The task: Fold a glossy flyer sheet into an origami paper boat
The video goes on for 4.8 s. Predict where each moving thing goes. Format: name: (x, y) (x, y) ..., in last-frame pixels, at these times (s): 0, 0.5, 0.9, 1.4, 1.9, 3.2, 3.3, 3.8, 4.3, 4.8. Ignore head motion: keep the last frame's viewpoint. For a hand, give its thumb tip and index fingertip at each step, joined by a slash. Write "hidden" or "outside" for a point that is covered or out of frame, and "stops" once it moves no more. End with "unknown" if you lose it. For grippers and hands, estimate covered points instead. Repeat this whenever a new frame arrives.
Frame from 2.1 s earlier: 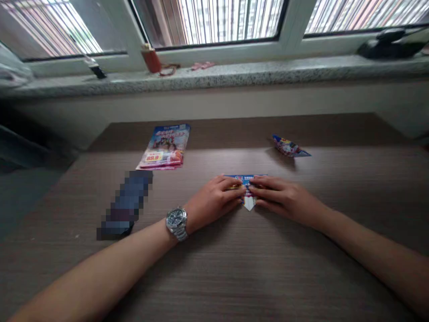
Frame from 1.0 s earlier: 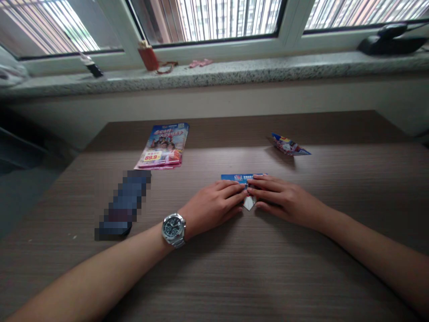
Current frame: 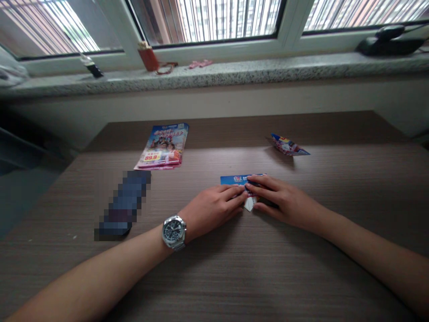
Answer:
left hand: (244, 209)/(251, 197) (243, 209)/(252, 196) (245, 214)/(254, 196) (243, 214)/(250, 191) (243, 213)/(250, 193) (244, 215)/(249, 188) (245, 215)/(250, 187) (246, 217)/(250, 190) (245, 210)/(244, 185) (241, 208)/(242, 185)
right hand: (257, 205)/(245, 188) (257, 207)/(245, 187) (259, 204)/(247, 187) (261, 202)/(250, 185) (258, 200)/(248, 179) (265, 191)/(255, 175) (261, 197)/(249, 178) (256, 203)/(245, 179) (255, 203)/(244, 180) (263, 201)/(252, 176)

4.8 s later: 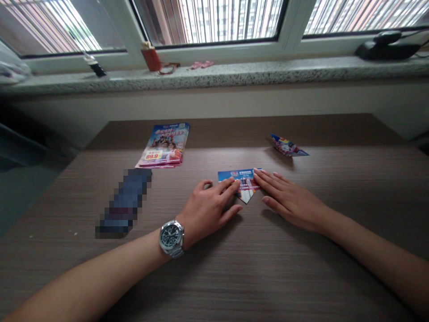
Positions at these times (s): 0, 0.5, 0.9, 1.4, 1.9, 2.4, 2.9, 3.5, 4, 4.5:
partly folded glossy flyer: (243, 182) (235, 176) (240, 178) (240, 177) (239, 178) (238, 181) (241, 184) (242, 188) (242, 185) (246, 183)
left hand: (240, 207)/(242, 184) (236, 199)/(237, 178) (239, 202)/(240, 179) (238, 200)/(241, 180) (240, 200)/(239, 180) (237, 200)/(238, 183) (240, 200)/(241, 184) (242, 214)/(239, 187) (240, 201)/(238, 186) (229, 186)/(233, 179)
right hand: (262, 200)/(252, 176) (263, 194)/(255, 169) (259, 198)/(249, 175) (259, 197)/(249, 176) (259, 198)/(249, 176) (260, 200)/(249, 184) (264, 197)/(251, 188) (265, 196)/(254, 191) (263, 199)/(253, 194) (272, 188)/(262, 185)

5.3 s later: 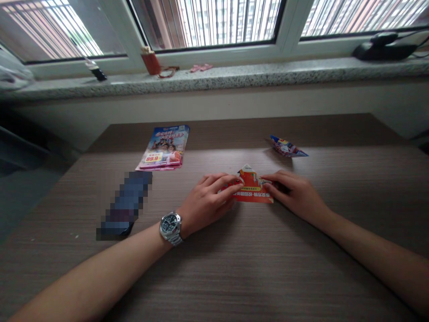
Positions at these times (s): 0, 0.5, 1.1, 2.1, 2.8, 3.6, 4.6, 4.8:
left hand: (234, 198)/(244, 186) (237, 206)/(244, 189) (237, 202)/(242, 188) (235, 195)/(241, 191) (236, 198)/(246, 187) (238, 204)/(246, 186) (242, 215)/(248, 194) (242, 217)/(251, 196)
right hand: (267, 187)/(260, 181) (261, 196)/(251, 186) (261, 201)/(250, 193) (262, 198)/(251, 188) (260, 202)/(245, 189) stops

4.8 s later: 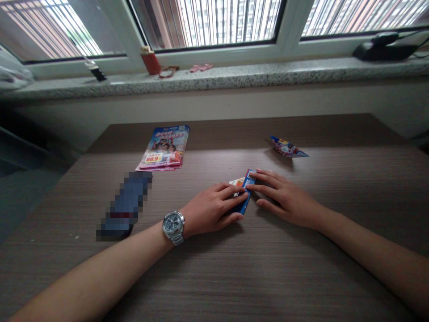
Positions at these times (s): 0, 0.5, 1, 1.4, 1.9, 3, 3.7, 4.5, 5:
left hand: (243, 218)/(251, 196) (244, 220)/(254, 200) (244, 220)/(253, 200) (245, 222)/(253, 200) (244, 219)/(254, 200) (246, 220)/(254, 202) (247, 220)/(255, 201) (246, 224)/(253, 200) (248, 228)/(255, 204)
right hand: (259, 202)/(247, 188) (259, 203)/(246, 189) (260, 202)/(246, 188) (262, 202)/(247, 187) (262, 201)/(248, 186) (261, 203)/(247, 187) (258, 191)/(247, 178) (257, 198)/(243, 181) (255, 208)/(240, 186)

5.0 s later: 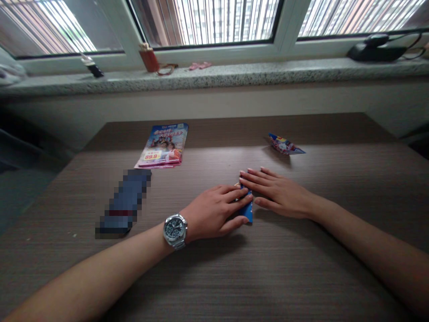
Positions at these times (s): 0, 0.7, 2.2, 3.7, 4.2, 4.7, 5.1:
left hand: (248, 221)/(254, 198) (247, 219)/(254, 198) (247, 218)/(254, 199) (242, 207)/(249, 192) (240, 202)/(246, 183) stops
right hand: (254, 202)/(239, 181) (256, 186)/(246, 165) (261, 181)/(248, 171) (260, 198)/(244, 185) (259, 198)/(244, 186) (262, 209)/(245, 194) (264, 209)/(246, 195)

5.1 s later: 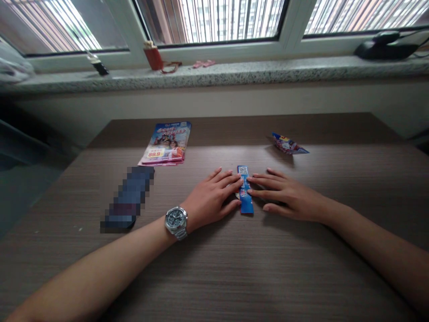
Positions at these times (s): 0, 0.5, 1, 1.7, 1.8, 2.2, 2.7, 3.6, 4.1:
right hand: (265, 209)/(247, 194) (270, 225)/(249, 205) (272, 231)/(251, 217) (262, 224)/(242, 202) (264, 228)/(242, 204) (266, 221)/(246, 196) (266, 214)/(248, 197) (276, 239)/(253, 216) (266, 205)/(250, 186)

